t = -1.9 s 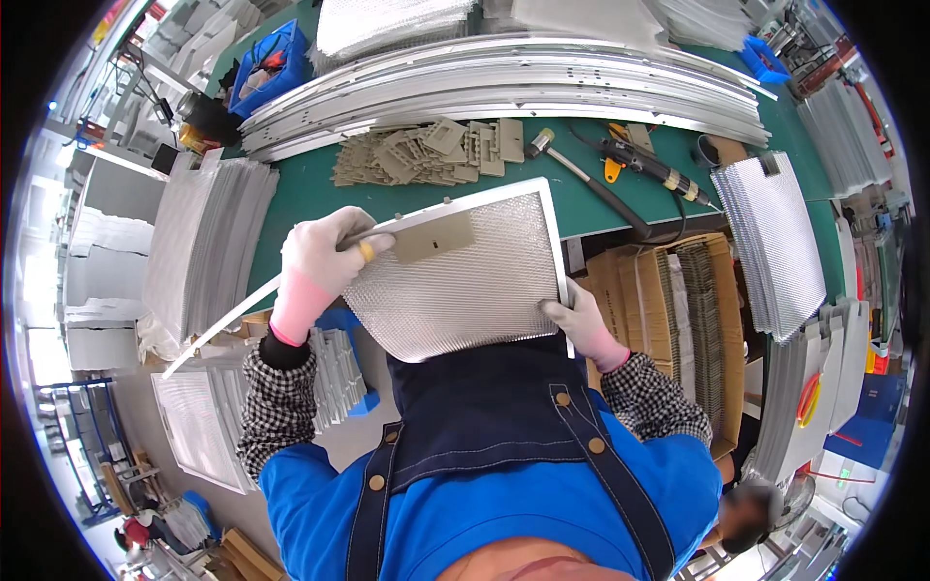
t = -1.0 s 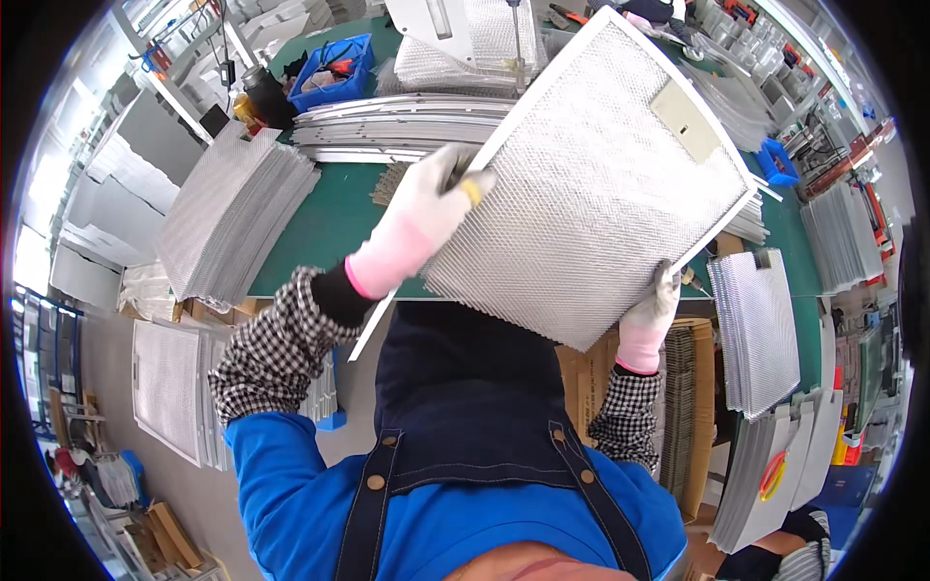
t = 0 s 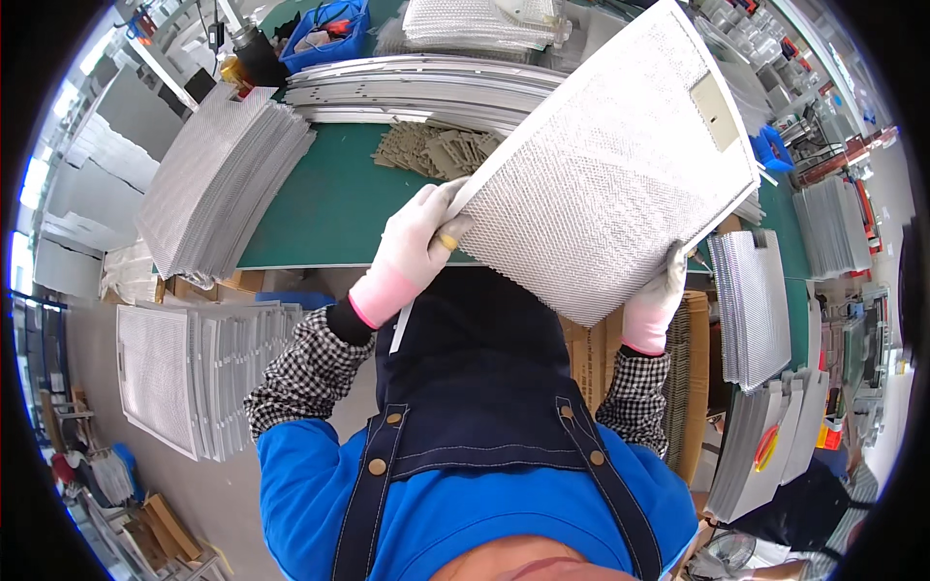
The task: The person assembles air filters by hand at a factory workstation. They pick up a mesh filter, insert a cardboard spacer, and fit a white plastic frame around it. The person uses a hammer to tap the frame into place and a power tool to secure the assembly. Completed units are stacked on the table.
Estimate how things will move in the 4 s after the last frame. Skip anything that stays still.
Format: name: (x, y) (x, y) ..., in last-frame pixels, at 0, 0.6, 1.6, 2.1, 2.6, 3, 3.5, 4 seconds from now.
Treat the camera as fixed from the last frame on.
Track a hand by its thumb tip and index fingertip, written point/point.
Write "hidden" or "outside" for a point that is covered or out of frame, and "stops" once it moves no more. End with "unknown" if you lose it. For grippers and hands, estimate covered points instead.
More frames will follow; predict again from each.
silver mesh filter panel with white frame: (610, 174) (631, 161) (507, 272) (464, 307) (435, 317) (449, 314) (467, 324) (452, 202)
left hand: (471, 219)/(468, 178) (469, 209)/(473, 180) (434, 374)/(430, 359) (401, 229)/(397, 216) (420, 256)/(422, 242) (469, 244)/(469, 229) (531, 265)/(543, 216) (348, 111)/(347, 92)
right hand: (688, 250)/(669, 223) (716, 233)/(703, 206) (569, 227)/(561, 215) (537, 237)/(534, 228) (466, 235)/(469, 227) (529, 236)/(533, 238) (556, 244)/(564, 225) (578, 216)/(580, 193)

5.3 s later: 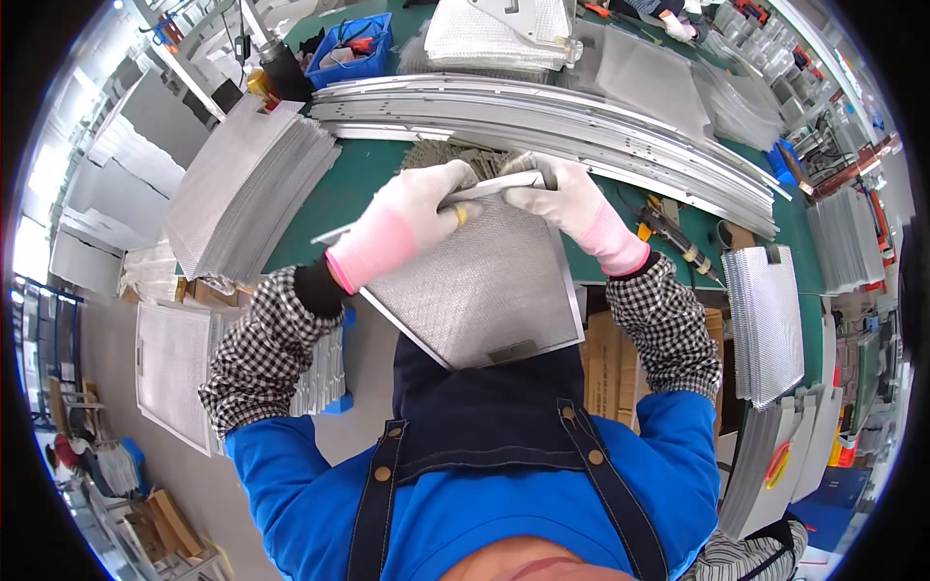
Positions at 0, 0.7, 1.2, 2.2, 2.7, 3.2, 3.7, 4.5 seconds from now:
silver mesh filter panel with white frame: (480, 276) (525, 297) (512, 297) (505, 313) (493, 308) (511, 311) (520, 283) (511, 294)
left hand: (475, 209)/(465, 186) (485, 241)/(482, 211) (511, 251)/(466, 170) (449, 305)/(462, 265) (423, 267)/(425, 244) (428, 254)/(419, 243) (425, 204)/(423, 219) (453, 234)/(451, 224)
right hand: (506, 192)/(500, 175) (523, 236)/(515, 215) (512, 250)/(509, 230) (522, 297)/(488, 273) (473, 266)/(471, 246) (448, 273)/(459, 242) (707, 179)/(684, 158) (489, 235)/(465, 209)

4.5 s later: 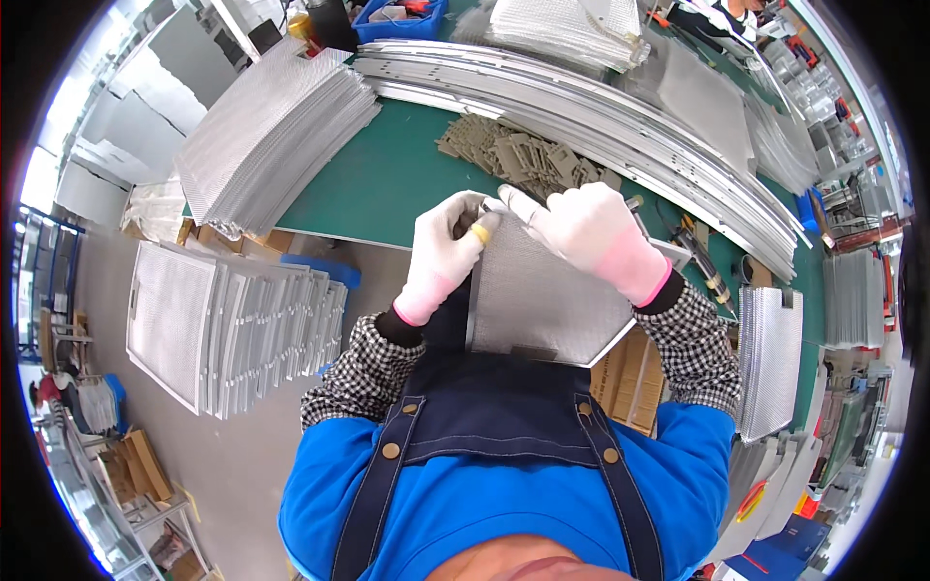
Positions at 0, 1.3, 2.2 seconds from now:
silver mesh filter panel with white frame: (545, 290) (452, 145) (431, 142)
small hammer with black handle: (642, 224) (647, 237) (663, 153)
left hand: (496, 218)/(494, 207) (594, 172)/(589, 123) (589, 157)/(569, 129)
right hand: (533, 226)/(515, 195) (631, 218)/(636, 216) (653, 155)/(632, 128)

